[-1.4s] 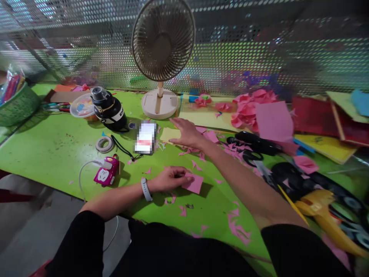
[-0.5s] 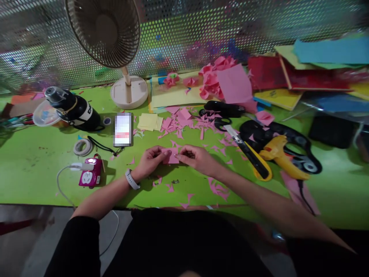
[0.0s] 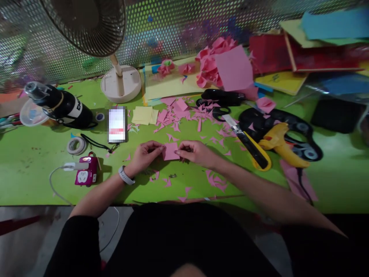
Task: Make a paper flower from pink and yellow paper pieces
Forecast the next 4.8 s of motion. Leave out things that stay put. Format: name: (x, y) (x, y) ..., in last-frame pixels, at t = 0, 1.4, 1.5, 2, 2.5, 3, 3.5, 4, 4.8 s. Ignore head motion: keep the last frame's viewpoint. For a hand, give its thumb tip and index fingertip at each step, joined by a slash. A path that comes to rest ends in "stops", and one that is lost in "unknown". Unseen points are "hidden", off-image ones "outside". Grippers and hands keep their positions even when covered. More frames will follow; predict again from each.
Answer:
small pink paper square: (171, 152) (167, 144) (167, 144) (171, 147) (161, 140) stops
left hand: (167, 148)/(164, 150) (158, 145)/(160, 138) (158, 145)/(159, 138) (160, 144)/(160, 137) (156, 143)/(158, 135) (175, 175)/(174, 145) (173, 171)/(171, 141) (170, 167)/(169, 139) (171, 167)/(167, 141)
right hand: (173, 154)/(179, 158) (185, 120)/(182, 123) (176, 133)/(174, 133) (177, 151)/(172, 138) (182, 147)/(180, 135) (227, 130)/(214, 124) (194, 142)/(187, 136) (237, 103)/(235, 98) (205, 102)/(201, 102)

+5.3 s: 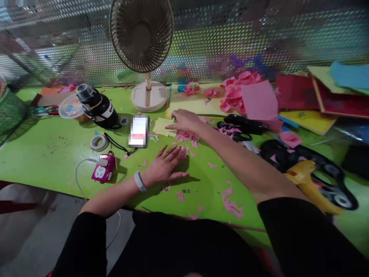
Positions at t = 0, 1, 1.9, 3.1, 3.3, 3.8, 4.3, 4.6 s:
small yellow paper square: (168, 127) (179, 154) (184, 161) (184, 159) (184, 159) (184, 160) (186, 160) (187, 162)
left hand: (188, 178)/(186, 153) (175, 148)/(178, 144) (190, 168)/(189, 164) (187, 164)/(187, 161) (186, 164)/(187, 161) (187, 164)/(187, 161) (186, 167)/(184, 155) (188, 168)/(186, 156)
right hand: (166, 128)/(171, 121) (183, 144)/(179, 147) (191, 161)/(193, 164) (190, 163)/(194, 164) (190, 163)/(193, 164) (190, 163)/(195, 167) (192, 163)/(194, 167) (188, 169)/(188, 169)

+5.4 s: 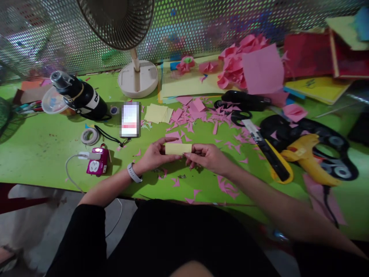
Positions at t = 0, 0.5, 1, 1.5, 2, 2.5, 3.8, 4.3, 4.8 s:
small yellow paper square: (178, 148) (190, 131) (179, 150) (179, 151) (182, 151) (182, 151) (182, 154) stops
left hand: (181, 159)/(179, 140) (168, 137)/(166, 128) (176, 146)/(175, 151) (182, 157)/(175, 159) (184, 160)/(183, 160) (182, 155)/(183, 159) (187, 163)/(180, 167) (184, 163)/(177, 166) (183, 161)/(175, 164)
right hand: (182, 157)/(187, 162) (194, 141)/(195, 146) (190, 155)/(181, 147) (185, 159)/(180, 159) (182, 154)/(186, 152) (182, 155)/(186, 154) (182, 155)/(190, 162) (182, 162)/(189, 166) (184, 162)/(189, 166)

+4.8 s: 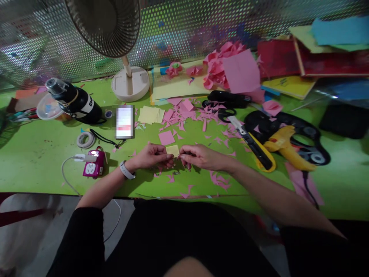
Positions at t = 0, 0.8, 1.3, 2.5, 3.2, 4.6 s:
small pink paper square: (167, 138) (167, 138) (167, 138) (171, 141) (170, 147) (172, 149)
small yellow paper square: (172, 151) (172, 154) (173, 154) hidden (151, 132) (151, 132)
left hand: (175, 157)/(169, 161) (174, 155)/(168, 159) (173, 158)/(171, 158) (161, 136)/(156, 130) (169, 146)/(171, 147) (176, 152)/(178, 152)
right hand: (177, 158)/(182, 163) (177, 161)/(181, 164) (179, 161)/(182, 164) (168, 143)/(165, 132) (176, 154)/(171, 153) (177, 150)/(179, 151)

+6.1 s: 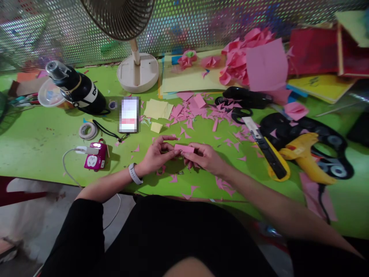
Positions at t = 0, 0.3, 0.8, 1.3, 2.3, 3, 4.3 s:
small pink paper square: (184, 148) (182, 147) (180, 150) (189, 137) (179, 153) (180, 150) (182, 156)
left hand: (182, 153)/(176, 140) (180, 149)/(174, 139) (182, 156)/(178, 139) (173, 142)/(170, 127) (181, 154)/(178, 155) (181, 156)/(184, 141) (181, 160)/(185, 146)
right hand: (180, 155)/(182, 156) (184, 156)/(187, 158) (182, 154)/(187, 160) (192, 144)/(193, 150) (184, 159)/(177, 157) (182, 151)/(185, 153) (181, 152)/(188, 157)

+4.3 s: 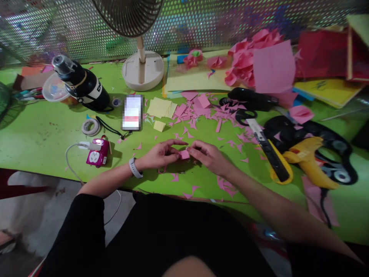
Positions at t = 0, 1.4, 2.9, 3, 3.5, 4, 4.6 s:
small pink paper square: (184, 155) (184, 149) (181, 146) (181, 146) (178, 141) stops
black-handled scissors: (243, 115) (243, 115) (243, 115) (243, 115) (234, 125) (202, 136) (190, 142)
yellow and black utility knife: (270, 152) (270, 152) (280, 153) (278, 154) (259, 161) stops
left hand: (184, 158)/(188, 146) (185, 153)/(180, 158) (182, 147)/(178, 151) (182, 147)/(179, 152) (181, 147)/(177, 148) stops
right hand: (184, 150)/(191, 156) (183, 152)/(188, 159) (261, 148)/(265, 134) (265, 145)/(272, 136) (237, 128)/(236, 125) (215, 147)/(218, 144) (195, 156)/(198, 153)

